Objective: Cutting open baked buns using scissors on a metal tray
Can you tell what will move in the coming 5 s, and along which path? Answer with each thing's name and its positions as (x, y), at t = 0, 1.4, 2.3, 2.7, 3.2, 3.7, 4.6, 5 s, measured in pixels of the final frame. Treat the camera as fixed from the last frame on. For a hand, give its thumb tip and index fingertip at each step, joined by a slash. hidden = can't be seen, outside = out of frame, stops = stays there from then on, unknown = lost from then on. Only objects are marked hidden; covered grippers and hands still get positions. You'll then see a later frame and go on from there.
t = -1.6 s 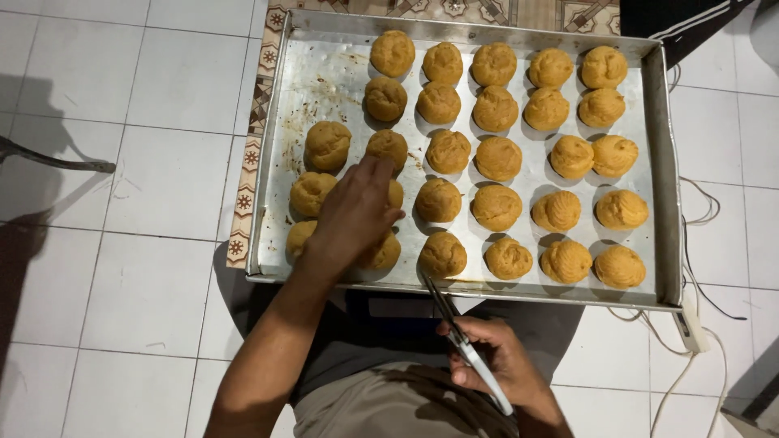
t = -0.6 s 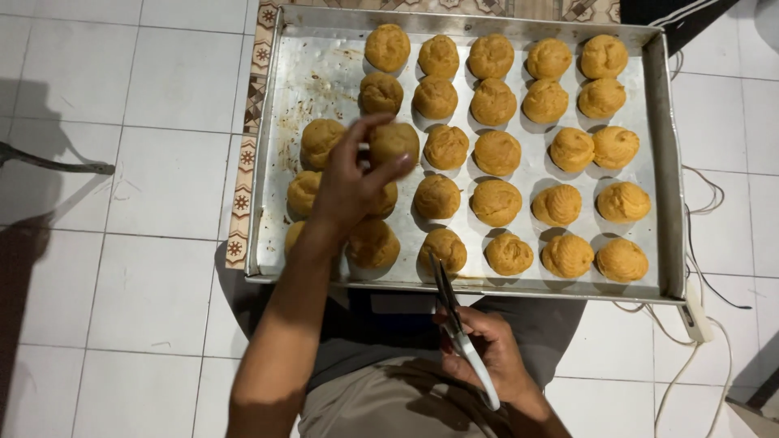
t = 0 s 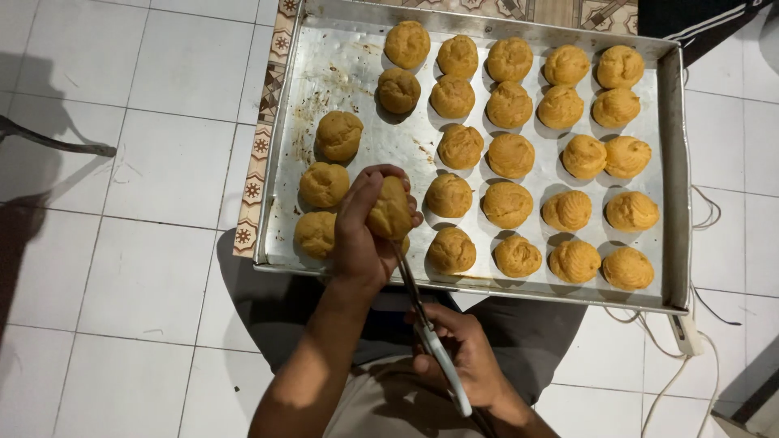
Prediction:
white-handled scissors: (425, 326) (436, 319) (434, 311) (429, 308) (425, 318) (434, 324) (436, 316) (433, 313)
golden baked bun: (388, 208) (407, 224) (411, 233) (408, 231) (396, 226) (405, 235) (418, 236) (415, 233)
left hand: (378, 179)/(397, 178) (396, 200)/(408, 194) (399, 208)/(414, 206) (381, 205)/(410, 201) (367, 198)/(397, 194) (396, 216)/(411, 205) (404, 212)/(427, 208) (399, 211)/(423, 205)
right hand: (412, 359)/(407, 327) (421, 346)/(416, 320) (417, 338)/(413, 306) (409, 337)/(409, 299) (409, 343)/(406, 310) (421, 351)/(415, 325) (420, 341)/(418, 310) (412, 337)/(418, 302)

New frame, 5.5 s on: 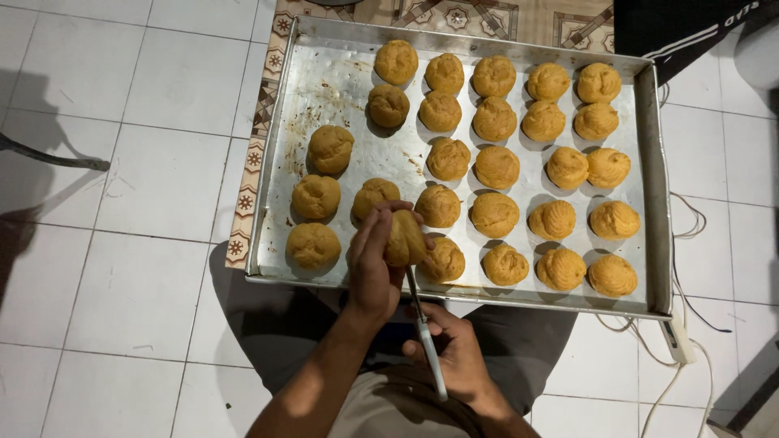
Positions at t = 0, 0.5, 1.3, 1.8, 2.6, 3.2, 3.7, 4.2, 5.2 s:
golden baked bun: (404, 238) (401, 234) (399, 236) (411, 253) (410, 249) (405, 237) (410, 240) (410, 238) (417, 246)
left hand: (387, 214)/(407, 209) (381, 206)/(405, 204) (380, 210)/(402, 205) (401, 234)/(425, 226) (398, 227)/(420, 220) (391, 213)/(410, 207) (408, 227)/(420, 214) (402, 225)/(407, 209) (418, 247)/(424, 222)
right hand: (402, 343)/(408, 306) (409, 348)/(409, 315) (412, 357)/(411, 315) (421, 359)/(413, 327) (411, 346)/(411, 320) (410, 345)/(412, 311) (418, 345)/(413, 329) (420, 351)/(414, 331) (414, 344)/(415, 315)

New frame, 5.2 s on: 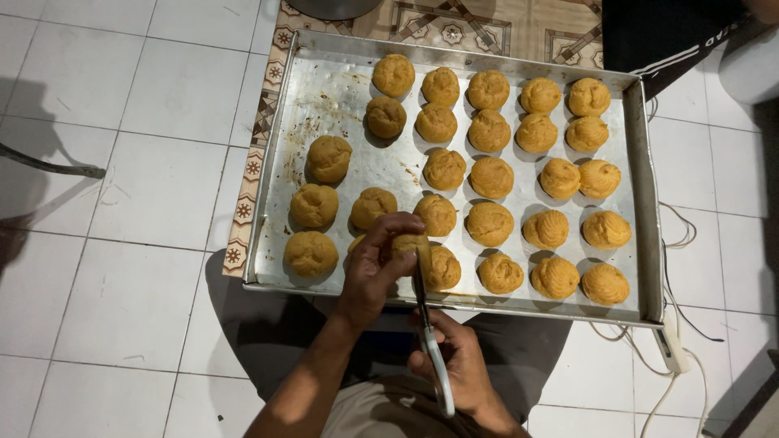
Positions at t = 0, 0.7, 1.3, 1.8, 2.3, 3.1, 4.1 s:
white-handled scissors: (427, 331) (424, 335) (427, 341) (429, 344) (431, 339) (432, 334) (493, 310)
golden baked bun: (411, 253) (407, 241) (412, 250) (406, 245) (410, 247) (414, 247) (422, 279)
left hand: (412, 255)/(419, 230) (408, 248)/(401, 209) (410, 271)/(407, 220) (404, 259)/(400, 215) (415, 265)/(410, 224) (421, 263)/(414, 226) (426, 304)/(426, 258)
right hand: (409, 351)/(410, 322) (407, 359)/(407, 321) (412, 366)/(412, 329) (410, 373)/(413, 332) (412, 364)/(416, 322) (409, 352)/(418, 320) (471, 338)/(468, 299)

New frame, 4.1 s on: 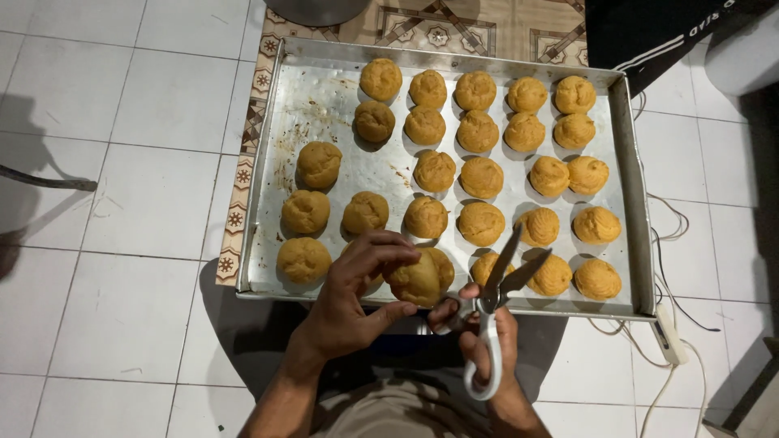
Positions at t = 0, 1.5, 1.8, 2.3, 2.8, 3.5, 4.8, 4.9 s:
white-handled scissors: (487, 307) (476, 328) (449, 346) (433, 349) (429, 354) (390, 342) (408, 329) (407, 319)
golden baked bun: (414, 277) (371, 168) stops
golden baked bun: (374, 122) (374, 122) (373, 99) (385, 133) (345, 142) (338, 231) (360, 213) (359, 206)
left hand: (419, 303)/(417, 257) (385, 129)/(365, 96) (387, 125)/(358, 64) (410, 157)/(395, 117) (366, 157)/(350, 134) (348, 229)/(360, 197) (351, 187)/(372, 191) (351, 175)/(373, 187)
right hand: (466, 335)/(462, 296) (460, 362)/(452, 323) (435, 392)/(422, 341) (413, 394)/(406, 339) (407, 395)/(402, 348) (378, 392)/(372, 348) (406, 375)/(390, 340) (404, 363)/(389, 333)

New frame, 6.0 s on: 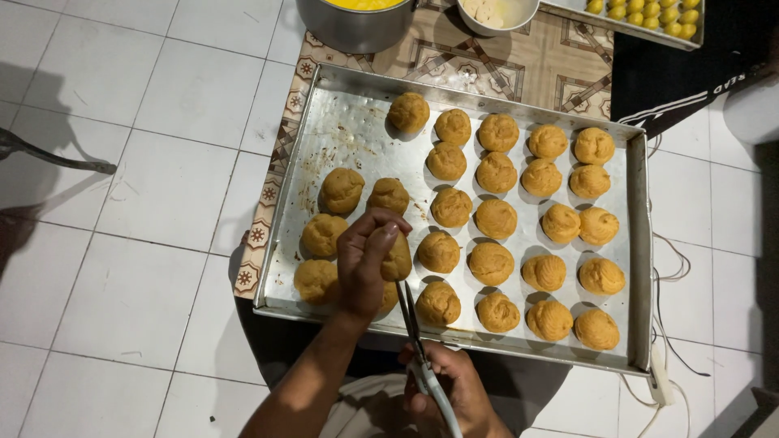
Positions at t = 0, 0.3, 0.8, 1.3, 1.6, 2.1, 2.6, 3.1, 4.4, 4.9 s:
white-handled scissors: (422, 363) (430, 357) (436, 351) stops
golden baked bun: (391, 255) (407, 266) (422, 280) (422, 279) (422, 279) (423, 278) (421, 264) (408, 261) (423, 269) (424, 275)
left hand: (392, 227)/(408, 231) (395, 234)/(424, 245) (416, 251)/(437, 262) (416, 251)/(437, 262) (414, 250)/(436, 259) (415, 250)/(436, 259) (408, 230)/(428, 241) (401, 230)/(417, 235) (421, 238)/(430, 248) (422, 248)/(433, 259)
right hand: (414, 402)/(398, 357) (422, 396)/(410, 364) (422, 383)/(418, 338) (418, 377)/(416, 347) (413, 372)/(425, 366) (414, 370)/(434, 373) (418, 368)/(421, 355) (424, 387)/(416, 351) (414, 370)/(420, 330) (420, 373)/(419, 342)

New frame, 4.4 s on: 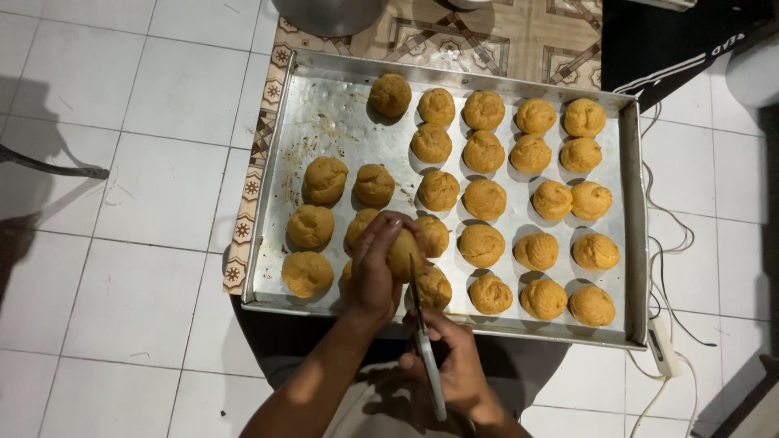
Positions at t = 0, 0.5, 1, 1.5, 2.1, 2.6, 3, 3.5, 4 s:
left hand: (400, 222)/(411, 232) (400, 232)/(412, 243) (385, 215)/(408, 232) (382, 220)/(409, 234) (390, 236)/(407, 236) (391, 242)/(409, 238) (393, 229)/(416, 235) (401, 238)/(416, 240) (402, 241)/(420, 245)
right hand: (401, 356)/(407, 316) (406, 359)/(407, 328) (402, 353)/(405, 314) (400, 356)/(405, 320) (407, 366)/(405, 334) (399, 363)/(404, 333) (402, 353)/(411, 312) (407, 365)/(403, 330) (406, 363)/(412, 349)

